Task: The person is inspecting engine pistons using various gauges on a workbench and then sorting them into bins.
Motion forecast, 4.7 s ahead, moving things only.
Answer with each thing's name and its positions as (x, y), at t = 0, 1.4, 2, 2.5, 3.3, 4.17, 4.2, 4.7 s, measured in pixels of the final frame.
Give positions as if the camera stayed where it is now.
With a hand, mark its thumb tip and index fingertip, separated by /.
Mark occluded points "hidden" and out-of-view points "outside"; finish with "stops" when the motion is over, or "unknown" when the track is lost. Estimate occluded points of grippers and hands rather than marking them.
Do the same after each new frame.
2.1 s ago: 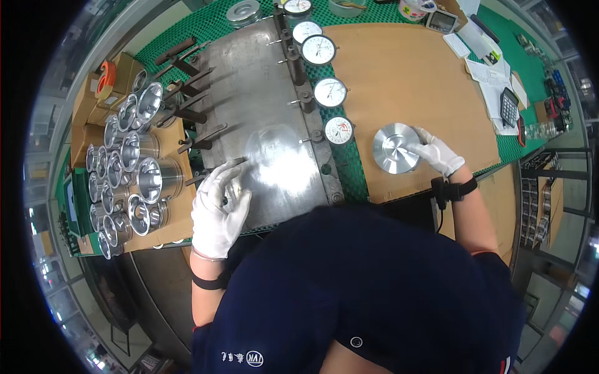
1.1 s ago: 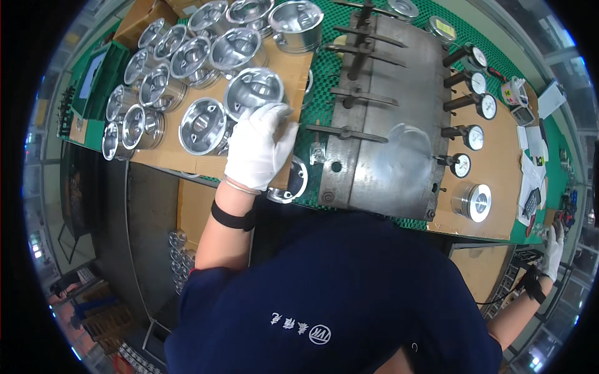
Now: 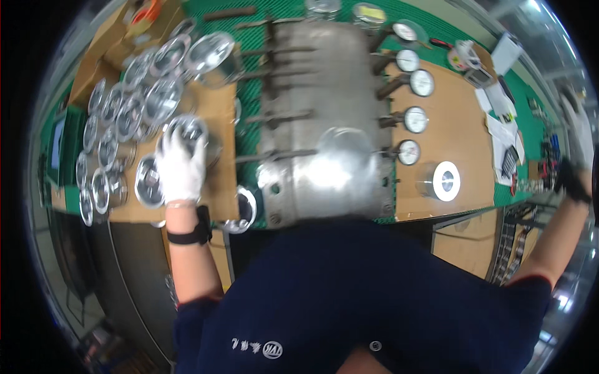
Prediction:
piston with yellow label: (369, 18) (369, 21) (474, 63) (358, 188) (358, 183) (362, 132) (362, 129) (355, 88)
left hand: (202, 138)/(179, 127) (178, 149)/(159, 138) (188, 127)/(167, 123) (255, 171)/(248, 141) (328, 178)/(313, 179) (350, 158)/(360, 105) (351, 153)/(358, 98) (344, 113)/(348, 61)
right hand: (567, 112)/(561, 92) (363, 19)/(380, 8) (503, 70)/(483, 43) (352, 213)/(369, 148) (371, 209)/(371, 181) (376, 169)/(376, 140) (376, 170)/(374, 142) (347, 124)/(372, 96)

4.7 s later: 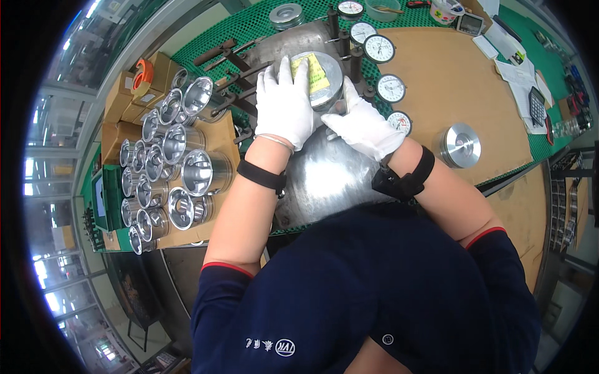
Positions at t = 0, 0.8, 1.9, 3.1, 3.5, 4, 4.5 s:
piston with yellow label: (314, 81) (311, 72) (314, 72) (318, 66) (314, 71) (316, 77) (316, 77)
left hand: (321, 108)/(301, 60) (315, 97)/(298, 52) (331, 101)/(296, 47) (326, 91)/(298, 43) (306, 95)/(284, 46) (271, 110)/(257, 72) (342, 184)/(350, 148)
right hand: (323, 117)/(348, 81) (319, 107)/(343, 74) (331, 111)/(346, 81) (324, 108)/(340, 76) (387, 183)/(377, 149) (437, 197)/(426, 176) (427, 212)/(419, 188)

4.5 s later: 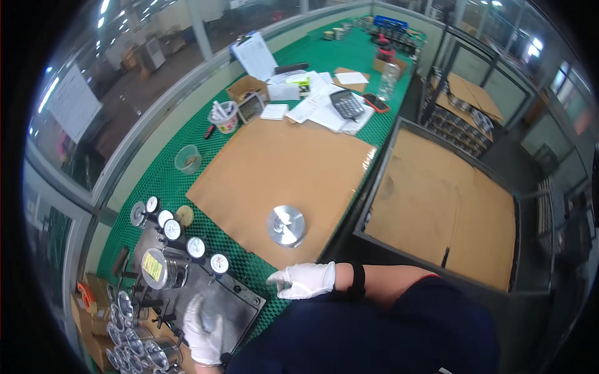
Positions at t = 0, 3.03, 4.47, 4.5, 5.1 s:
left hand: (218, 319)/(200, 299) (531, 218)/(525, 214) (544, 279)/(540, 290) (544, 281)/(541, 292) (517, 349)/(515, 358)
right hand: (281, 295)/(270, 283) (533, 320)/(532, 322) (534, 184)/(531, 184) (532, 183)/(529, 183) (528, 182)/(526, 184)

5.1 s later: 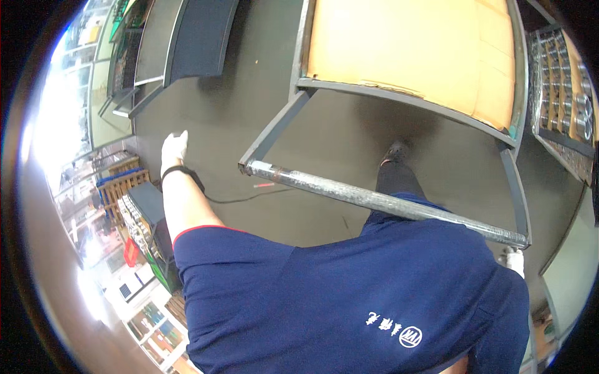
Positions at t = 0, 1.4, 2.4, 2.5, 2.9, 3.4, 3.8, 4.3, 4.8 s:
left hand: (184, 130)/(176, 137) (525, 232)/(526, 211) (489, 138)/(474, 128) (500, 116)/(484, 104) (498, 41)/(483, 34) outside outside/(516, 2) (521, 13)/(512, 18) (510, 40)/(500, 48)
right hand: (506, 249)/(502, 247) (499, 279)/(497, 278) (556, 47)/(549, 42) unknown

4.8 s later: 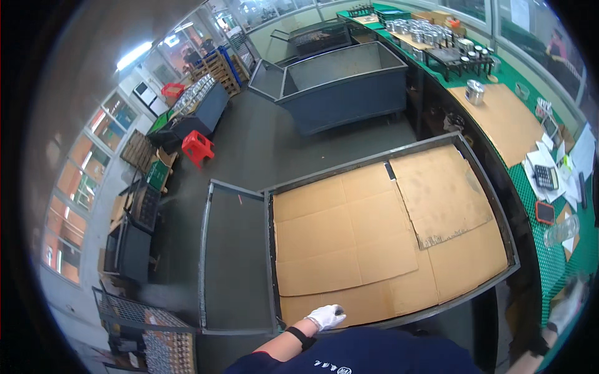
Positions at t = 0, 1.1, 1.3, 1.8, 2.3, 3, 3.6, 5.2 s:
metal hex key: hidden (188, 342) (176, 343) (171, 290) (173, 245) (186, 186) hidden hidden
left hand: (347, 317)/(342, 313) (192, 343)/(199, 345) (175, 338)/(181, 339) (172, 297)/(177, 300) (172, 246)/(174, 249) (186, 187)/(189, 189) (226, 148)/(229, 149) (396, 55)/(397, 59)
right hand: (570, 269)/(570, 259) (225, 334)/(226, 323) (219, 327)/(225, 306) (210, 326)/(224, 316) (202, 323)/(209, 326) (185, 212)/(192, 210) (219, 217)/(226, 223) (408, 105)/(411, 109)

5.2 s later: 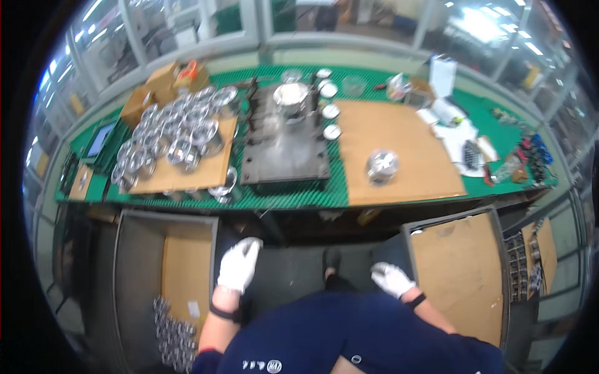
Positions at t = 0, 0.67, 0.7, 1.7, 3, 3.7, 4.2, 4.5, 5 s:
metal hex key: hidden (233, 132) (235, 132) hidden (277, 117) (314, 98) stops
left hand: (256, 245)/(258, 244) (234, 133)/(234, 136) (235, 131)/(235, 134) (244, 93)/(243, 93) (278, 108)/(285, 119) (256, 149)/(261, 149) stops
right hand: (374, 275)/(373, 271) (353, 193)/(350, 187) (353, 193)/(351, 187) (354, 179)/(355, 174) (286, 137)/(280, 139) (312, 109)/(314, 108) (312, 107)/(313, 110) (310, 110)/(310, 114) (312, 107)/(312, 109)

